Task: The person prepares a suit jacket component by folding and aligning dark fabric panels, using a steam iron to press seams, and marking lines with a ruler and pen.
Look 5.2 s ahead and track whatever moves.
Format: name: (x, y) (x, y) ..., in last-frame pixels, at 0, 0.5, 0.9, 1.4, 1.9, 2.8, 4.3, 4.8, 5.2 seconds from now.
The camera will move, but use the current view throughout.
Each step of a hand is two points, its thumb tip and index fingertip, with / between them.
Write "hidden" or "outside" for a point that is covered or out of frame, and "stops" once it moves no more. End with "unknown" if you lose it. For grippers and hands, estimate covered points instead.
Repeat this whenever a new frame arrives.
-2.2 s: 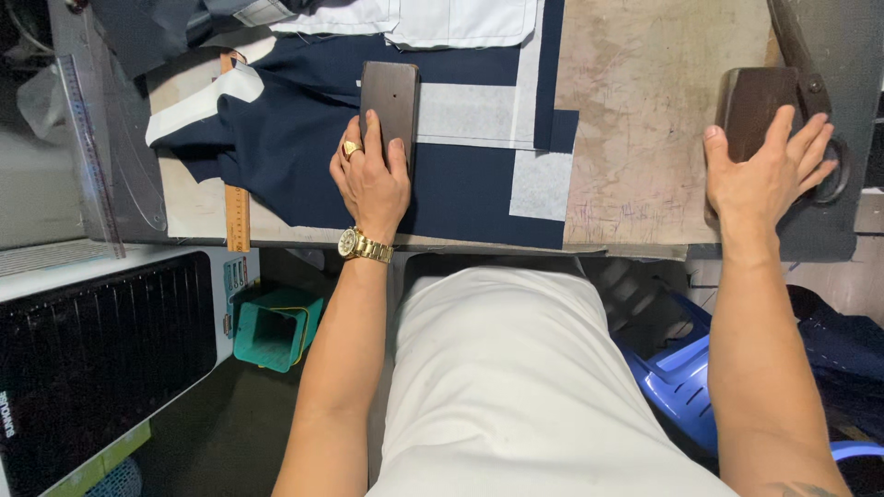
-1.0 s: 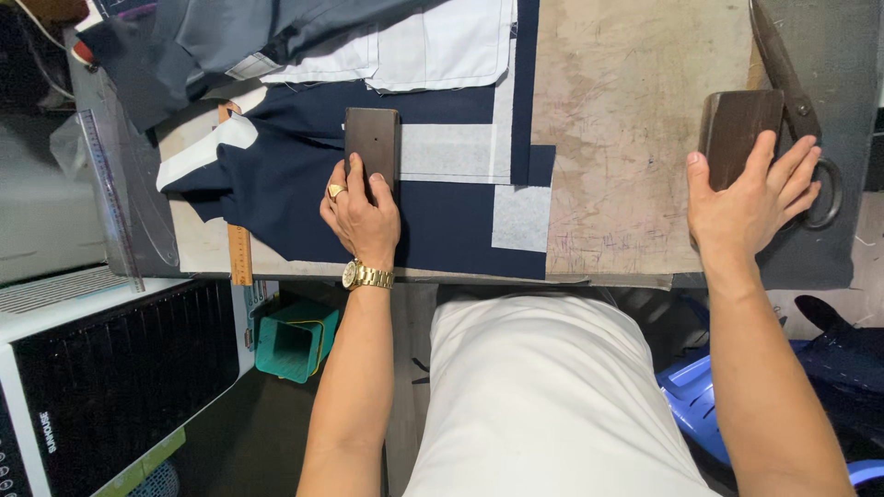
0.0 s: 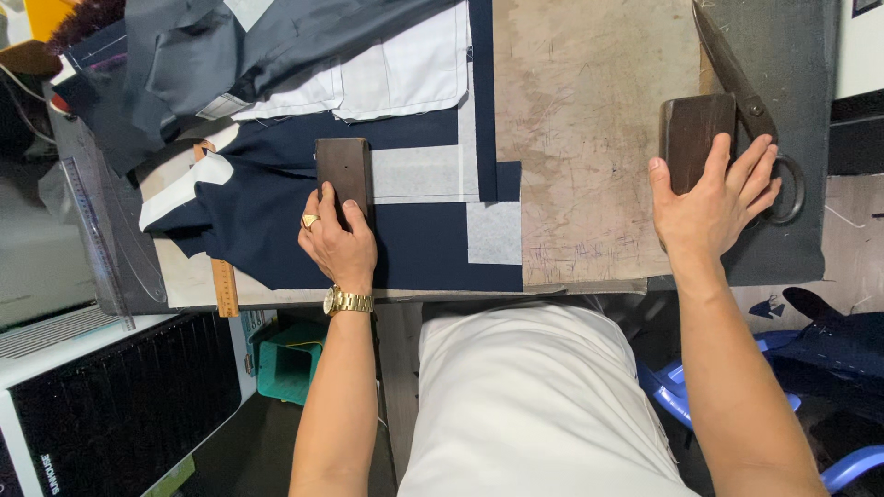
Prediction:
navy suit jacket with lining: (301, 131) (301, 131) (301, 131) (301, 131) (327, 138) (327, 132) (331, 125) stops
left hand: (348, 205)/(327, 185) (347, 204)/(328, 185) (458, 235)/(466, 214) (491, 179)/(492, 157) (489, 182)/(492, 156) (476, 181)/(481, 154) (484, 186)/(486, 173) stops
right hand: (656, 162)/(721, 136) (667, 156)/(722, 145) (492, 269)/(501, 253) (533, 188)/(548, 174) (517, 194)/(512, 177) (489, 184)/(489, 178) (484, 205)/(488, 197) (479, 205)/(486, 188) (477, 219)/(486, 197)

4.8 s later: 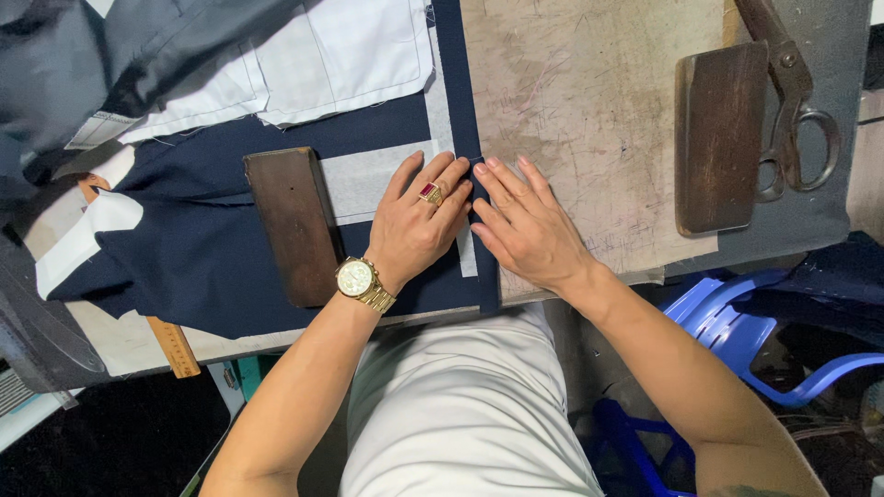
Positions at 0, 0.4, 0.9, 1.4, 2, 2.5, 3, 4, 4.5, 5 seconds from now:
right hand: (468, 222)/(474, 200) (468, 239)/(475, 211) (503, 321)/(500, 313) (471, 217)/(471, 199) (471, 219)/(475, 202) (486, 302)/(486, 293) (473, 222)/(478, 207) (502, 326)/(504, 315) unknown

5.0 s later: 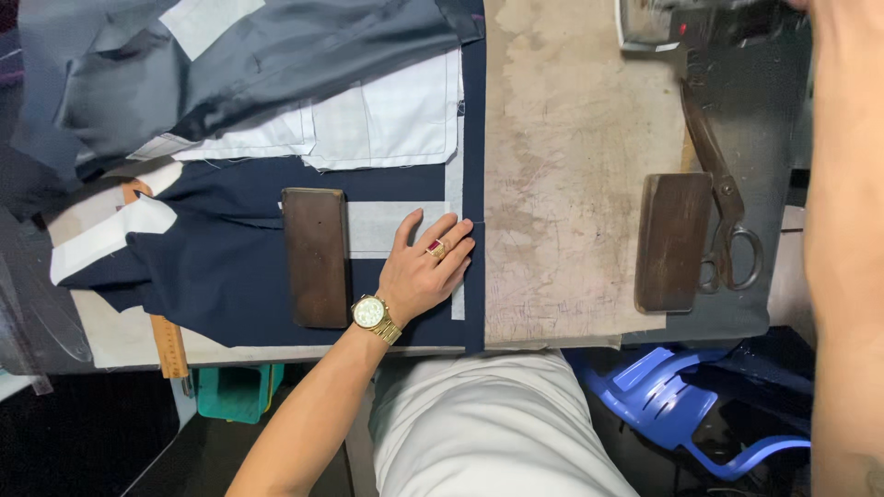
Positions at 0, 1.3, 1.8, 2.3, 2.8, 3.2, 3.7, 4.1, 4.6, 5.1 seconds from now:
narrow dark wooden pressing block: (316, 258) (316, 258) (316, 258) (316, 258) (316, 258) (316, 258) (316, 258) (320, 252) (433, 287) (466, 278)
steam iron: hidden (501, 284) (500, 304) (494, 336) (494, 281) (496, 288) (494, 286) (494, 291) (523, 256) (606, 192)
left hand: (470, 253)/(475, 240) (471, 361)/(479, 347) (454, 371)/(464, 360) (404, 335)/(414, 326) (407, 342)/(418, 339) (353, 284)/(349, 260) (351, 283)/(350, 261) (355, 279)/(328, 246) (461, 306)/(424, 268) (494, 292)/(465, 266)

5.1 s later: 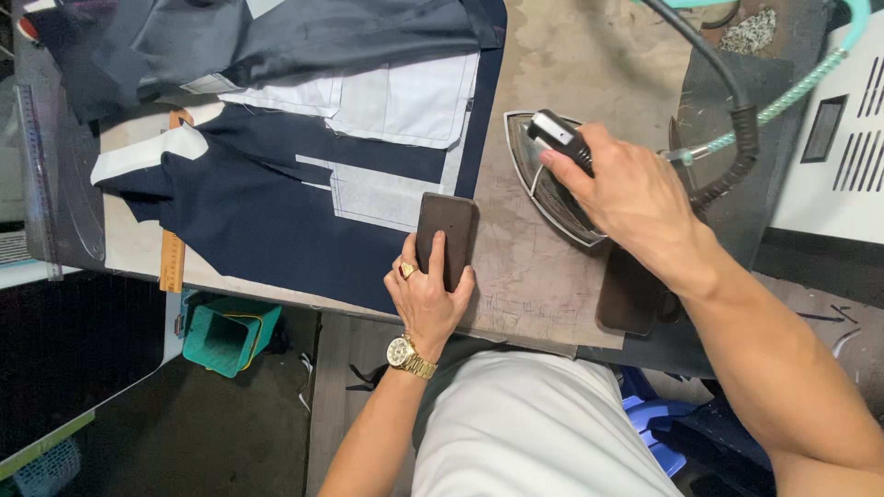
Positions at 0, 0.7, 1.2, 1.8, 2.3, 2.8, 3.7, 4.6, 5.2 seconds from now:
narrow dark wooden pressing block: (443, 248) (438, 226) (438, 226) (438, 226) (438, 226) (445, 251) (327, 260) (305, 260) (305, 260)
steam iron: (569, 177) (519, 306) (528, 284) (472, 279) (485, 320) (505, 329) (604, 119) (602, 165) (602, 165)
left hand: (466, 267)/(443, 234) (433, 321)/(439, 306) (426, 309)/(442, 298) (430, 335)/(442, 318) (410, 276)/(413, 255) (460, 287)/(439, 233) (330, 286)/(306, 254) (392, 182)/(403, 175) (418, 202)/(432, 188)
right hand: (553, 159)/(581, 157) (509, 328)/(527, 296) (508, 311)/(533, 285) (444, 318)/(478, 295) (452, 373)/(476, 341) (476, 389)/(493, 358) (597, 64)/(617, 60) (435, 192)/(464, 157) (439, 260)/(443, 252)

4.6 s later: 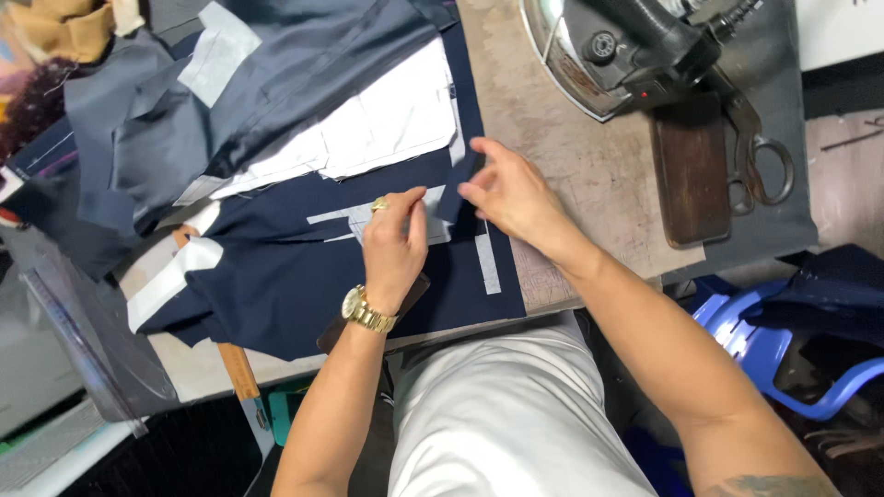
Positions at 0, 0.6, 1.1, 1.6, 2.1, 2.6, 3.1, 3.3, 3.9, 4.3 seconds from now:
steam iron: (615, 48) (615, 48) (615, 48) (615, 48) (615, 48) (615, 48) (583, 128) (553, 199) (488, 282) (496, 258)
navy suit jacket with lining: (307, 182) (327, 180) (327, 180) (327, 180) (327, 180) (311, 188) (295, 185) stops
left hand: (417, 202)/(424, 191) (446, 209)/(456, 189) (480, 209)/(490, 177) (482, 211)/(491, 192) (435, 219)/(447, 201) (382, 199)/(372, 178) (420, 294)/(405, 268) (416, 307)/(401, 276) stops
right hand: (461, 192)/(472, 145) (493, 256)/(493, 246) (517, 293)/(517, 287) (492, 237)/(496, 228) (534, 169)/(534, 159) (564, 104)/(572, 84) (560, 38)/(581, 19) (552, 110)/(566, 130) (491, 218)/(527, 224) (495, 199)/(527, 209)

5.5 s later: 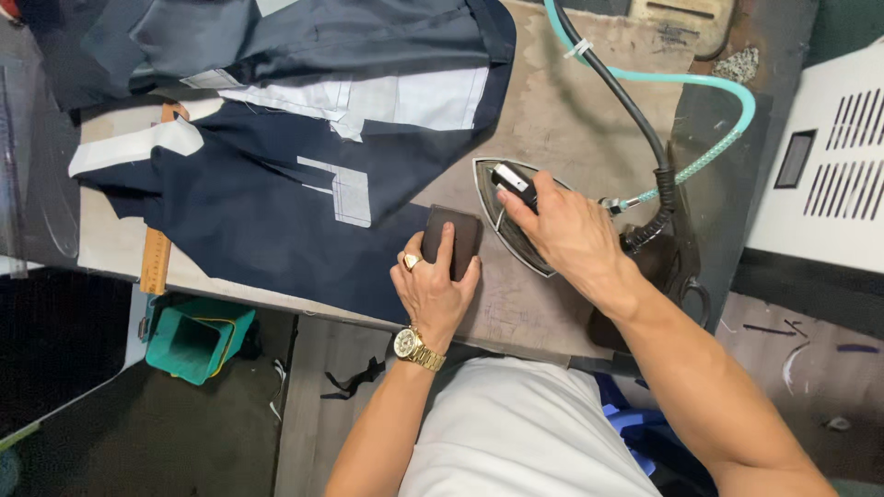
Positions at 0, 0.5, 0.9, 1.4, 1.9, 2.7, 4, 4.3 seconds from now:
steam iron: (532, 214) (710, 12) outside stops
clear plastic straight ruler: (11, 179) (11, 179) (11, 179) (11, 179) (11, 179) (1, 145) (256, 180) (301, 192)
left hand: (472, 261)/(450, 229) (476, 258)/(455, 229) (474, 257)/(452, 228) (474, 259)/(451, 228) (453, 258)/(433, 229) (35, 212)/(21, 202) (222, 245)/(226, 227) (257, 238)/(258, 239)
right hand: (505, 192)/(539, 201) outside outside (584, 147)/(599, 122) (565, 197)/(574, 176) (422, 247)/(442, 229) (416, 247)/(435, 226) (416, 241)/(434, 225)

